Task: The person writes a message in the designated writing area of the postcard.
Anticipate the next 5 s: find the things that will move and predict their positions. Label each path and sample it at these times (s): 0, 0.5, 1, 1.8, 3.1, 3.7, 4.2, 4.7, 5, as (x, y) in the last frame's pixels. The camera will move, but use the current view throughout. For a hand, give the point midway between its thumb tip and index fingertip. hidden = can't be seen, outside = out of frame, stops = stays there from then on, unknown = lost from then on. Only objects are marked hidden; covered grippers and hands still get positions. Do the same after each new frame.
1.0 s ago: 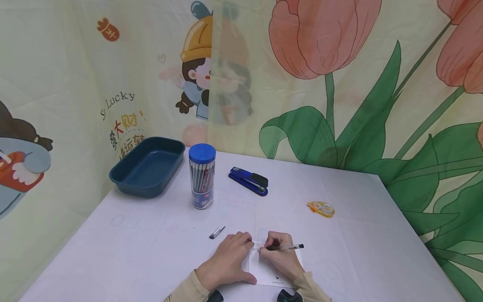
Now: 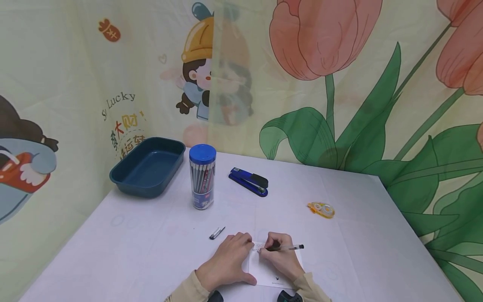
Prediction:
black gel pen with clear barrel: (281, 248) (282, 248) (285, 247) (288, 246) (292, 245) stops
clear pen cap with black clip: (217, 233) (217, 233) (217, 233) (217, 233) hidden (221, 233) (224, 233) (238, 240) (242, 242)
left hand: (254, 266) (254, 266) (254, 266) (255, 266) (221, 235) (216, 235) (218, 235) (236, 240) (242, 243)

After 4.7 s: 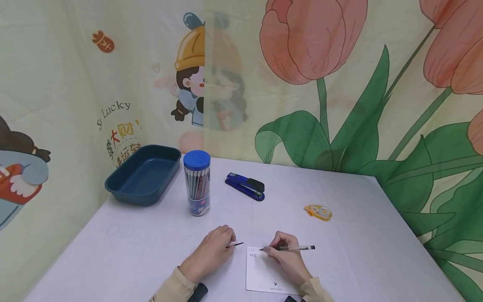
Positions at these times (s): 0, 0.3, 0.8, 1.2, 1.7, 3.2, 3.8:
clear pen cap with black clip: (234, 245) (238, 247) (246, 250) (251, 251) (254, 253) (254, 252) hidden
left hand: (232, 245) (238, 248) (247, 251) (252, 253) (256, 256) (256, 254) unknown

